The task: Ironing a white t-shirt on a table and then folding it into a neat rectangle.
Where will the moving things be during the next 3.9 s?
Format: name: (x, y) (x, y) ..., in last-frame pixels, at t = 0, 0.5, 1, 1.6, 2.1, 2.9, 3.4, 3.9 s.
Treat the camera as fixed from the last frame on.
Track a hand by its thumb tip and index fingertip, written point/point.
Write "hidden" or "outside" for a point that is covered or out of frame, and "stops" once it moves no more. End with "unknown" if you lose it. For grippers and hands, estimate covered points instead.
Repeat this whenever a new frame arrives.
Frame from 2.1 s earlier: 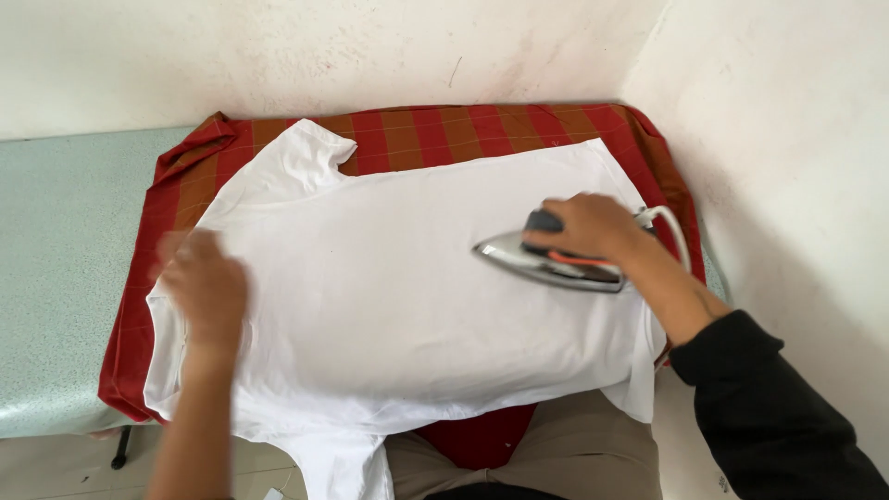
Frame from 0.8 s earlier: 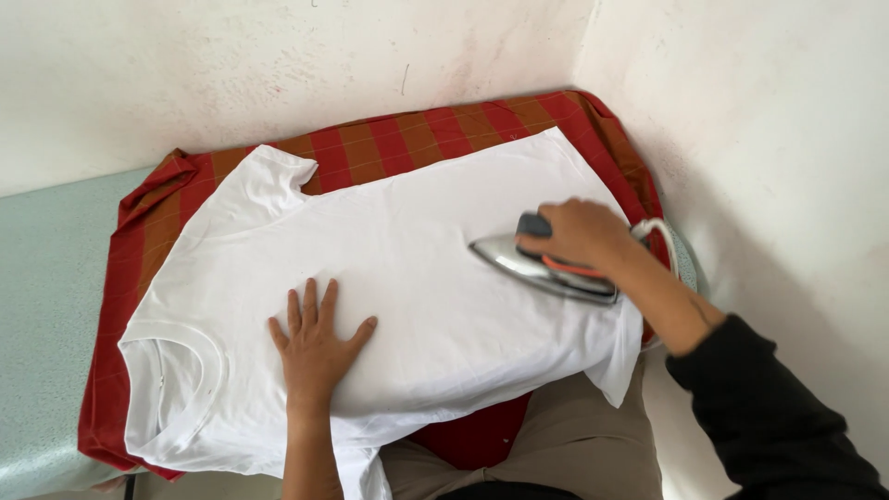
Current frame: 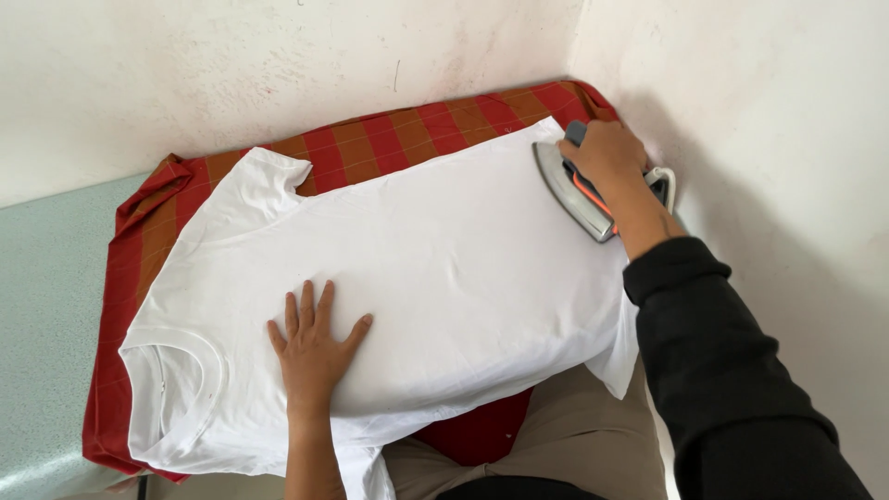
white t-shirt: (393, 296) (393, 296) (393, 296) (393, 296) (408, 289) (388, 307) (314, 192) outside
gray and orange clothes iron: (588, 189) (579, 195) (578, 52) (589, 74) stops
left hand: (370, 314)/(329, 286) (368, 313)/(328, 286) (356, 318)/(327, 285) (278, 280)/(255, 253) (184, 262)/(170, 256) outside outside outside
right hand: (558, 146)/(592, 146) (553, 153)/(587, 152) (590, 29)/(605, 37) (606, 91)/(639, 83) (541, 155)/(571, 139) unknown

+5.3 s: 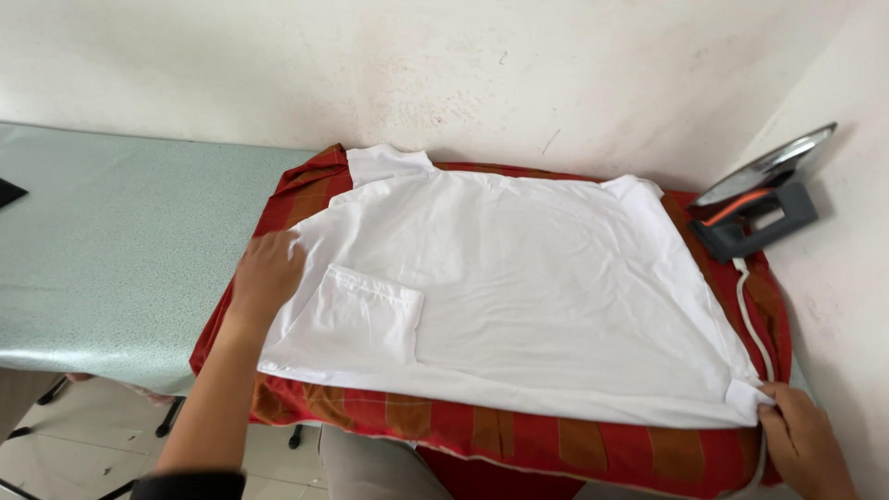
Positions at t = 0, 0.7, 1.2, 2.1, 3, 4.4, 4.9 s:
white t-shirt: (493, 292) (492, 286) (485, 298) (483, 309) (484, 307) (460, 283) (410, 283)
left hand: (293, 247)/(294, 236) (311, 174)/(308, 167) (351, 277)/(356, 269) outside (253, 445)/(262, 431) (275, 305)/(264, 295) (456, 306)/(435, 275)
right hand: (765, 406)/(756, 397) (793, 408)/(772, 389) (756, 425)/(742, 405) (749, 432)/(751, 409) (778, 465)/(771, 444) unknown

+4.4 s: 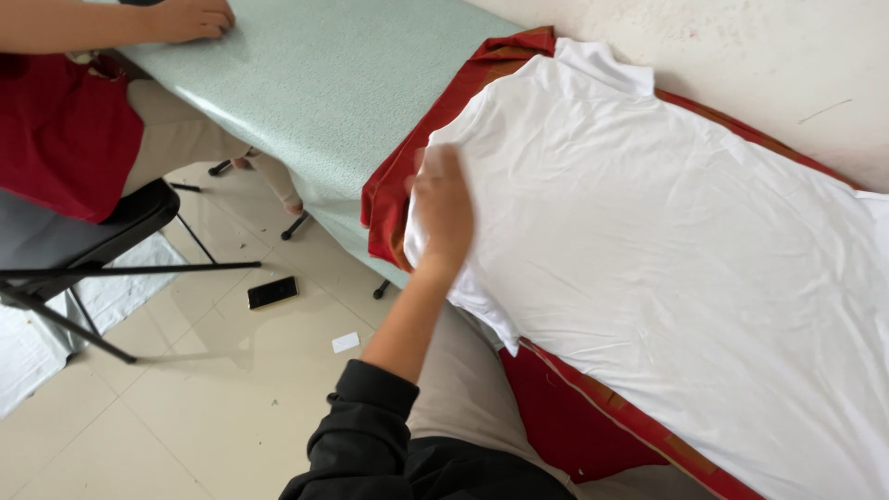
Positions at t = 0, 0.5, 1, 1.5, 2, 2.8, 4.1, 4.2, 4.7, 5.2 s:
white t-shirt: (667, 236) (603, 212) (664, 265) (649, 259) (638, 261) (650, 240) (641, 242) (641, 243) (642, 240) (655, 229)
left hand: (460, 175)/(456, 161) (634, 257)/(629, 215) (487, 180)/(481, 144) (637, 202)/(636, 170) (607, 112)/(604, 90) (612, 86)/(607, 67) (603, 86)/(597, 68) (603, 86)/(597, 67) (604, 86)/(598, 67) (611, 86)/(606, 65)

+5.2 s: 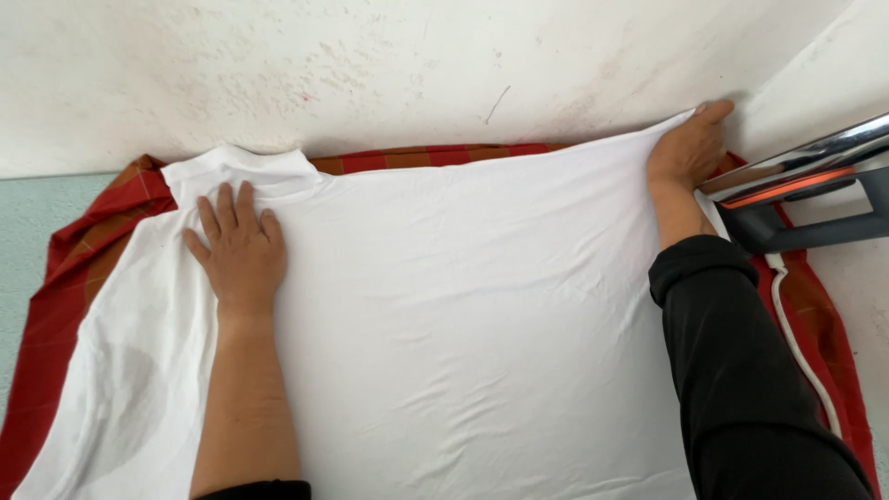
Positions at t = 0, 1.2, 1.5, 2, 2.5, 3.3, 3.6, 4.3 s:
white t-shirt: (438, 333) (443, 378) (439, 416) (437, 441) (446, 427) (443, 444) (462, 483) (462, 467)
left hand: (262, 214)/(241, 184) (379, 296)/(377, 247) (431, 422)/(421, 378) outside/(480, 449) (325, 478)/(289, 450) outside/(316, 493) outside outside
right hand: (707, 111)/(706, 115) (581, 290)/(599, 248) (602, 401)/(610, 346) outside/(529, 466) (583, 468)/(601, 411) (635, 457)/(667, 404) outside outside

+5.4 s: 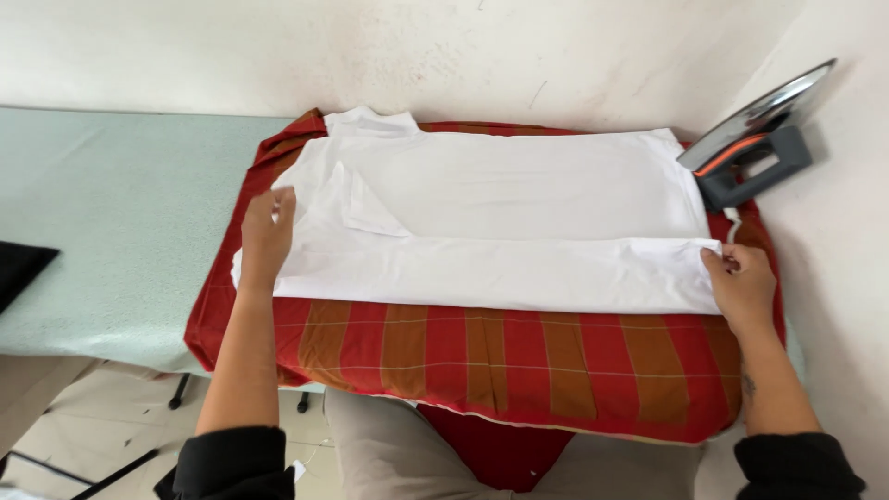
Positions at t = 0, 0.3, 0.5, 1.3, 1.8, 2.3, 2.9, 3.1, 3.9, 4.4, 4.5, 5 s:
white t-shirt: (486, 222) (476, 227) (476, 230) (474, 232) (472, 234) (466, 223) (462, 224) (463, 219) (453, 207) (469, 218) (473, 221) (482, 225)
left hand: (285, 196)/(290, 194) (230, 262)/(242, 254) (267, 280)/(257, 278) (225, 299)/(234, 289) (253, 285)/(225, 264) (464, 279)/(454, 238) (272, 292)/(280, 272) (262, 295)/(269, 279) (254, 282)/(261, 272) (260, 291)/(253, 287) (259, 292)/(249, 288) (254, 284)/(232, 277)
right hand: (706, 252)/(715, 251) (699, 254)/(713, 259) (701, 263)/(723, 269) (724, 290)/(734, 274) (718, 291)/(728, 270) (508, 264)/(496, 235) (570, 252)/(606, 213) (379, 265)/(379, 212) (335, 181)/(341, 172) (421, 278)/(419, 276) (424, 285)/(423, 284) (648, 316)/(660, 282)

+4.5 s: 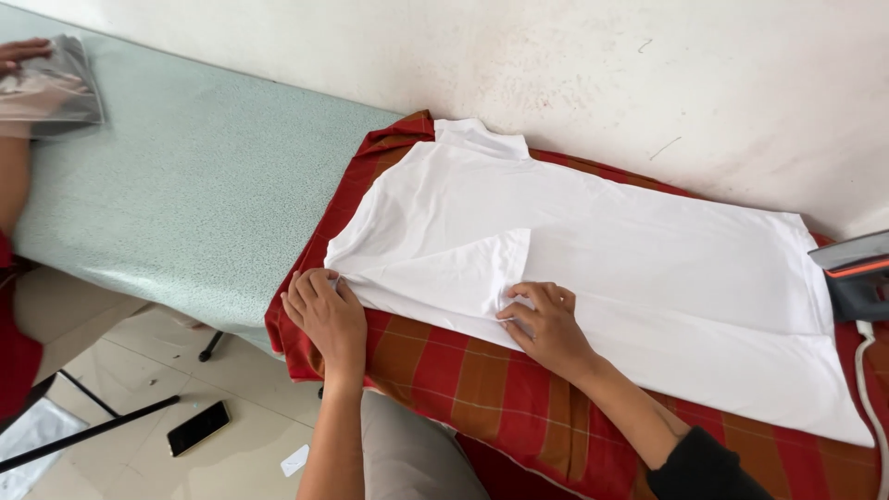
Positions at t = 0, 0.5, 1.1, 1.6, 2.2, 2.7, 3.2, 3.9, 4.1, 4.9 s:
white t-shirt: (579, 271) (593, 279) (602, 294) (629, 316) (592, 321) (562, 311) (564, 313) (570, 317) (576, 320) (582, 310)
left hand: (340, 287)/(333, 281) (344, 281)/(326, 269) (345, 290)/(321, 263) (326, 297)/(301, 263) (552, 378)/(566, 336) (585, 402)/(578, 352) (595, 335)/(587, 315) (488, 202)/(491, 188) (473, 191)/(465, 174) (387, 194)/(382, 195)
right hand: (511, 324)/(510, 322) (751, 421)/(771, 387) (834, 412)/(841, 422) outside (663, 413)/(657, 385) (801, 437)/(844, 424) (613, 353)/(613, 322) (705, 250)/(706, 236) (722, 257)/(717, 239) (783, 258)/(786, 265)

